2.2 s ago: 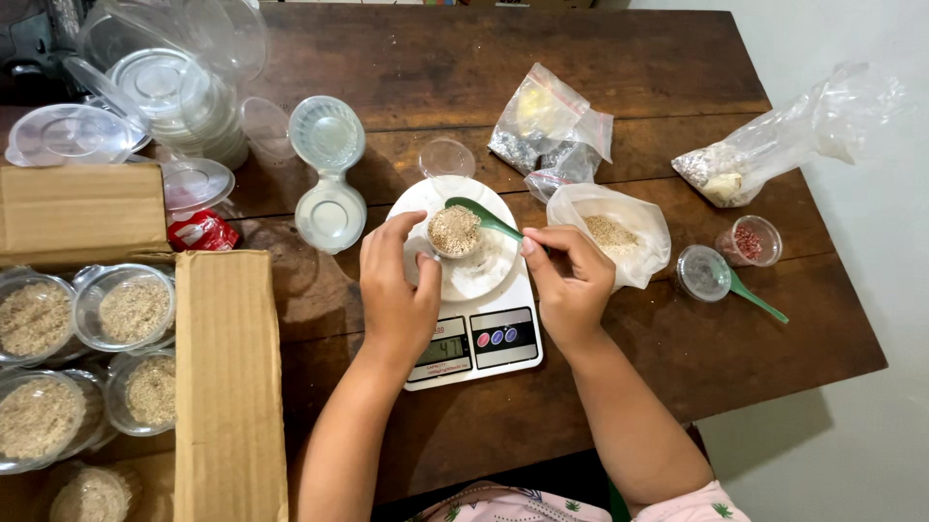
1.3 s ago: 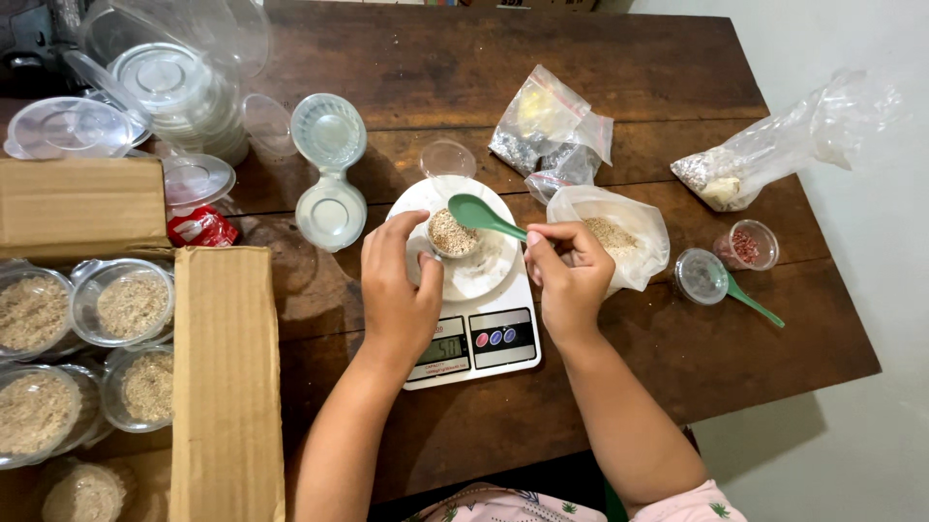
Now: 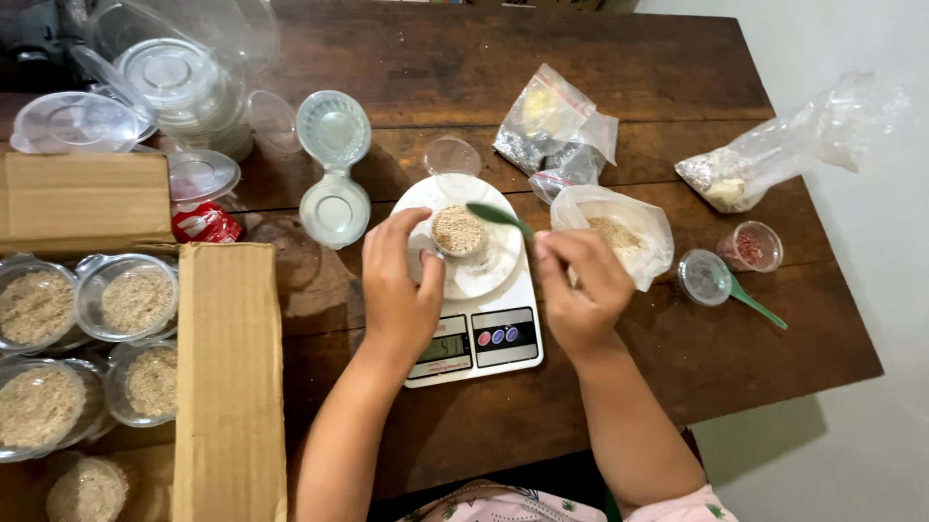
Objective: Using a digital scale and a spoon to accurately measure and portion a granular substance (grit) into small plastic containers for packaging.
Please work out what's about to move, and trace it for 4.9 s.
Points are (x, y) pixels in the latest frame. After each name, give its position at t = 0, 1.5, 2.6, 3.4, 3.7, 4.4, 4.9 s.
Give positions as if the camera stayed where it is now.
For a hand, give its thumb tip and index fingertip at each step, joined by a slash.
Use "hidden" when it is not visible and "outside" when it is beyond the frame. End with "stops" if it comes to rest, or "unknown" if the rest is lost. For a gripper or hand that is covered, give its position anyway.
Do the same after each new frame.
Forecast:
green plastic spoon: (514, 222) (622, 245) stops
small clear cup of grit: (460, 235) (460, 233) (466, 236) (472, 236) (469, 239) (483, 249) (468, 269)
round clear plastic lid: (451, 158) (451, 158) (467, 230) (472, 230) (469, 233) (484, 244) (468, 264)
left hand: (418, 253)/(426, 211) (470, 267)/(434, 203) (455, 256)/(448, 218) (464, 262)/(454, 223) (450, 252)/(443, 224) (470, 267)/(459, 239) (448, 246)/(438, 231)
right hand: (540, 244)/(534, 240) (475, 174)/(484, 134) (485, 251)/(473, 233) (473, 260)/(473, 237) (471, 265)/(469, 238) (502, 225)/(478, 212) (474, 248)/(466, 230)

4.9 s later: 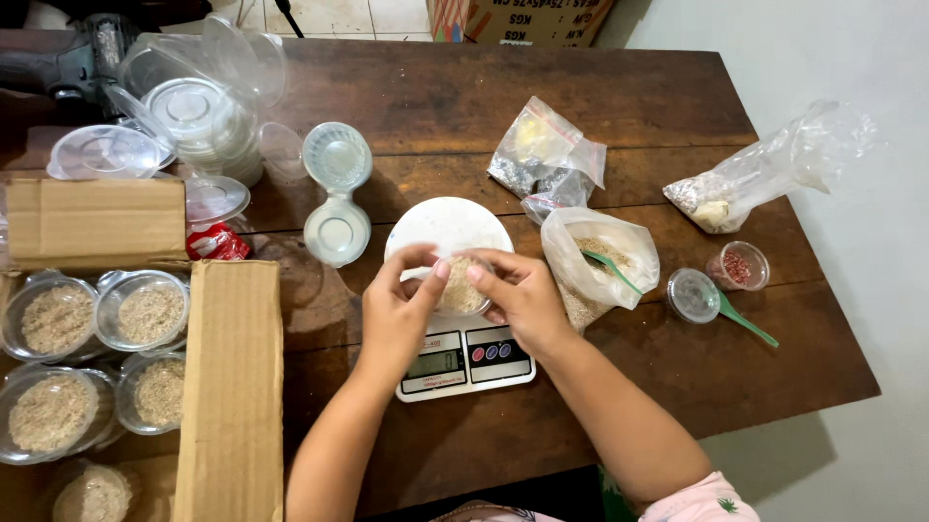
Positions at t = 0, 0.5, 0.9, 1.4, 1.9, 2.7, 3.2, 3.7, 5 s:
small clear cup of grit: (460, 287) (458, 294) (467, 300) (467, 286) (466, 276) (463, 273) (465, 257) (370, 398) outside
round clear plastic lid: (460, 283) (458, 291) (467, 297) (467, 283) (466, 272) (463, 268) (464, 251) (371, 389) outside
left hand: (441, 266)/(432, 252) (438, 269)/(438, 264) (450, 276)/(450, 271) (442, 271)/(444, 261) (434, 269)/(437, 258) (431, 257)/(438, 250) (462, 280)/(433, 240) (375, 496)/(319, 406) outside
right hand: (466, 267)/(459, 251) (467, 259)/(450, 254) (464, 258)/(456, 261) (472, 255)/(458, 249) (446, 290)/(457, 244) (488, 255)/(463, 238) (489, 259)/(479, 230) (381, 416)/(379, 344) outside/(45, 512)

